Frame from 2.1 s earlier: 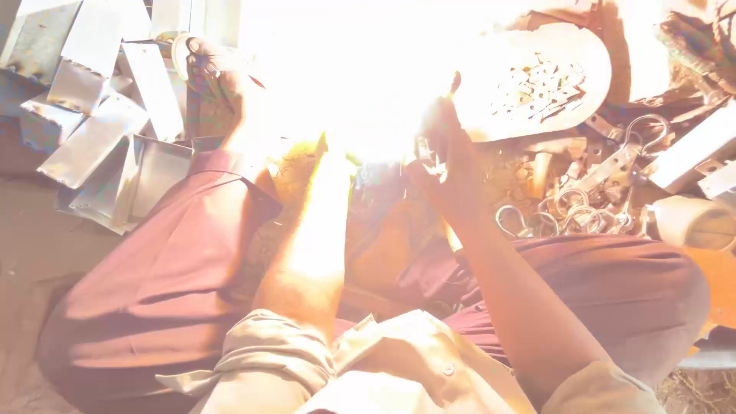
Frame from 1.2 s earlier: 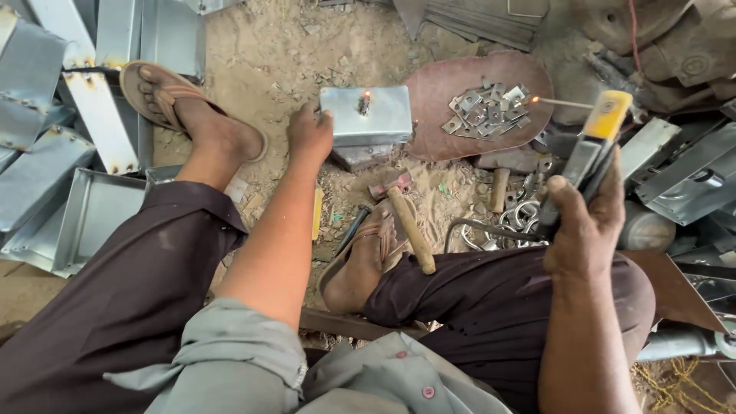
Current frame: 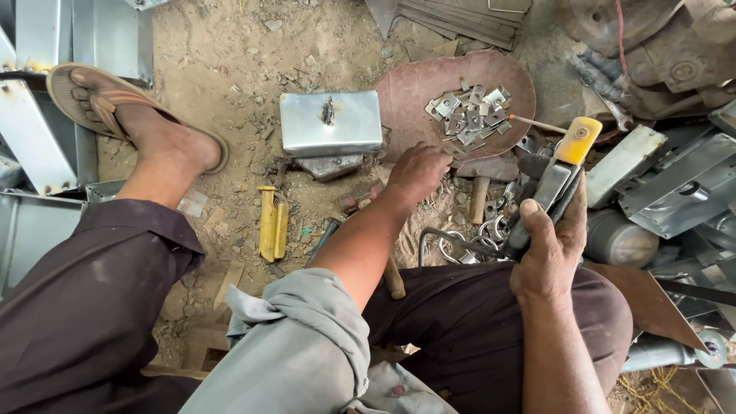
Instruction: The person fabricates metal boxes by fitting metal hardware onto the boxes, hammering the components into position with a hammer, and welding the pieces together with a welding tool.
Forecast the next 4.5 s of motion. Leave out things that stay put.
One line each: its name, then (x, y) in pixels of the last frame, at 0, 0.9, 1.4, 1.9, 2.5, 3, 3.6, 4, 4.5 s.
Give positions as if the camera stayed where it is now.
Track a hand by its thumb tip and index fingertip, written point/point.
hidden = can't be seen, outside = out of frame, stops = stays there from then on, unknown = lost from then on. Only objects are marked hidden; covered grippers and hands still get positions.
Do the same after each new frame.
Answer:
yellow and black welding electrode holder: (558, 178) (563, 194) (531, 198) (509, 194) (431, 161) (427, 158) (418, 156) stops
small metal bracket with hole: hidden (361, 198) (344, 186) (350, 181) (361, 153) (366, 153) (366, 149) stops
dark welding glass piece: (534, 166) (536, 180) (506, 194) (484, 192) hidden hidden hidden hidden hidden
left hand: (442, 164)/(444, 164) (359, 178)/(364, 180) (347, 177)/(350, 185) (357, 184)/(346, 169) (360, 160)/(357, 158) (365, 158)/(354, 158) (361, 156)/(354, 155) (363, 155)/(355, 155) (356, 149)/(354, 149)
right hand: (527, 209)/(571, 162) (538, 215)/(564, 168) (517, 222)/(531, 177) (491, 220)/(509, 171) (410, 193)/(449, 154) (402, 192)/(451, 144) (394, 190)/(439, 141) (395, 188)/(438, 140) (394, 188)/(431, 135)

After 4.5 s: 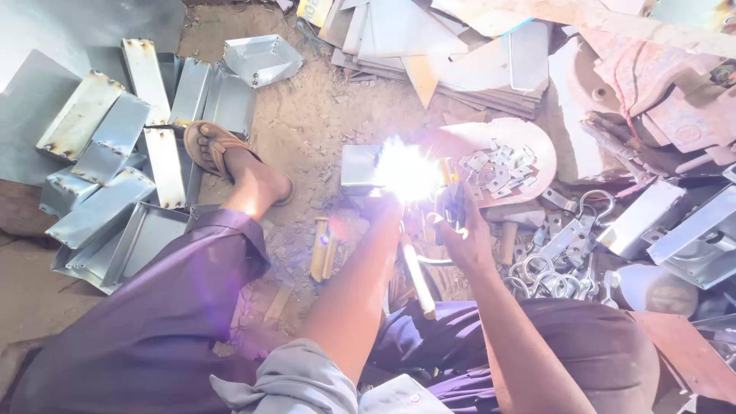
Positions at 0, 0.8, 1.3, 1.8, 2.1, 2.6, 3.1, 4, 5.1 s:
yellow and black welding electrode holder: (453, 193) (445, 188) (436, 184) (432, 184) (431, 184) (437, 180) (422, 212) (410, 203) (411, 202)
left hand: (399, 191)/(397, 191) (396, 193)/(395, 190) (406, 193)/(400, 193) (404, 193)/(398, 193) (399, 192)/(390, 194) (393, 203)/(386, 214) (350, 287)/(348, 297) (368, 283)/(363, 292) (365, 283)/(360, 288)
right hand: (434, 219)/(465, 179) (428, 219)/(465, 173) (422, 215)/(452, 168) (422, 216)/(445, 170) (418, 217)/(446, 169) (426, 217)/(450, 172) (429, 240)/(431, 197) (418, 229)/(418, 187) (423, 227)/(421, 192)

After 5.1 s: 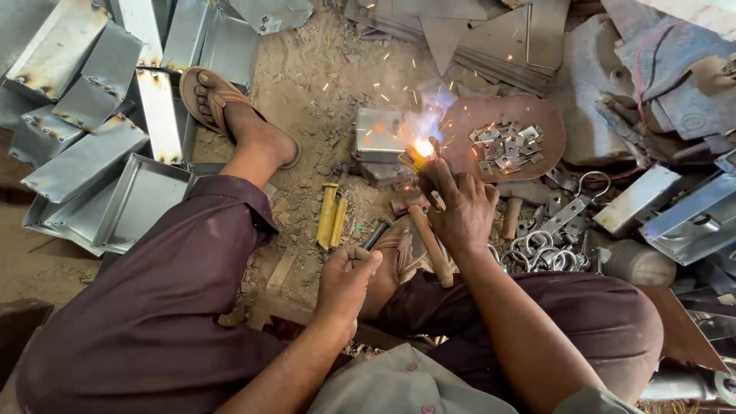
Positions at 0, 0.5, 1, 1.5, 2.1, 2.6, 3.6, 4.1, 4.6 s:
yellow and black welding electrode holder: (425, 175) (498, 166) (447, 182) (414, 173) (466, 161) (474, 154) (415, 130) (410, 122) (410, 129)
small metal bracket with hole: hidden hidden hidden hidden hidden (355, 138) (370, 103) (380, 100) (381, 101)
dark welding glass piece: hidden (479, 156) (427, 172) (476, 177) (453, 163) (461, 157) hidden hidden hidden
left hand: (377, 255)/(370, 259) (361, 240)/(361, 221) (435, 241)/(443, 241) (405, 227)/(413, 224) (393, 191)/(398, 174) (355, 128)/(351, 114) (367, 102)/(360, 88) stops
right hand: (435, 202)/(437, 164) (487, 185)/(482, 170) (447, 204)/(427, 179) (466, 195)/(462, 173) (450, 184)/(451, 170) (461, 177)/(458, 156) (393, 157)/(435, 124) (387, 151)/(429, 119) (387, 152)/(427, 113)

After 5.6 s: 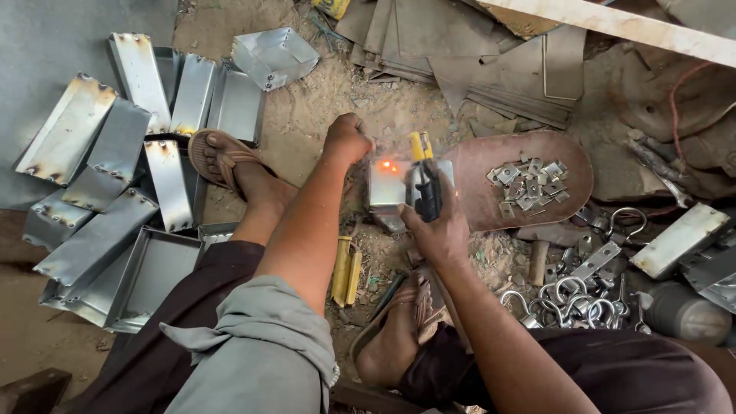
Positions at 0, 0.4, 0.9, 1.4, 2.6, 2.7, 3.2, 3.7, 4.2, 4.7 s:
yellow and black welding electrode holder: (425, 175) (412, 174) (405, 173) hidden (362, 188) (361, 187) (365, 190) (369, 193) (372, 196) (399, 183)
small metal bracket with hole: (383, 153) (380, 150) (378, 150) hidden (367, 152) stops
left hand: (368, 144)/(361, 136) (369, 141)/(363, 134) (366, 139)/(363, 136) (369, 132)/(364, 134) (282, 237)/(221, 197) (281, 236)/(221, 199) (277, 235)/(238, 209) (279, 234)/(250, 218) (279, 232)/(223, 199) (282, 234)/(227, 199)
right hand: (402, 208)/(439, 166) (394, 209)/(433, 166) (390, 209)/(426, 165) (389, 205)/(427, 162) (374, 232)/(384, 182) (369, 228)/(384, 181) (371, 220)/(372, 192) (366, 225)/(382, 183) (370, 223)/(384, 181) (375, 223)/(414, 186)

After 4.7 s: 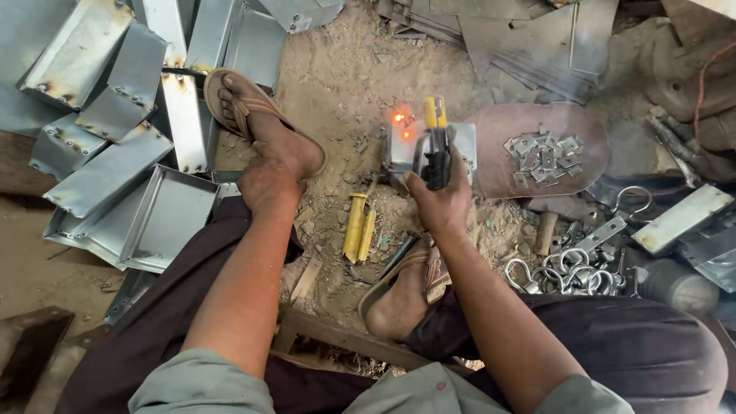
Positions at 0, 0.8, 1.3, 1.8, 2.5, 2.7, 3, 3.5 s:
left hand: (307, 184)/(254, 143) (293, 178)/(249, 138) (299, 186)/(251, 143) (295, 177)/(250, 139) (303, 182)/(248, 142) stops

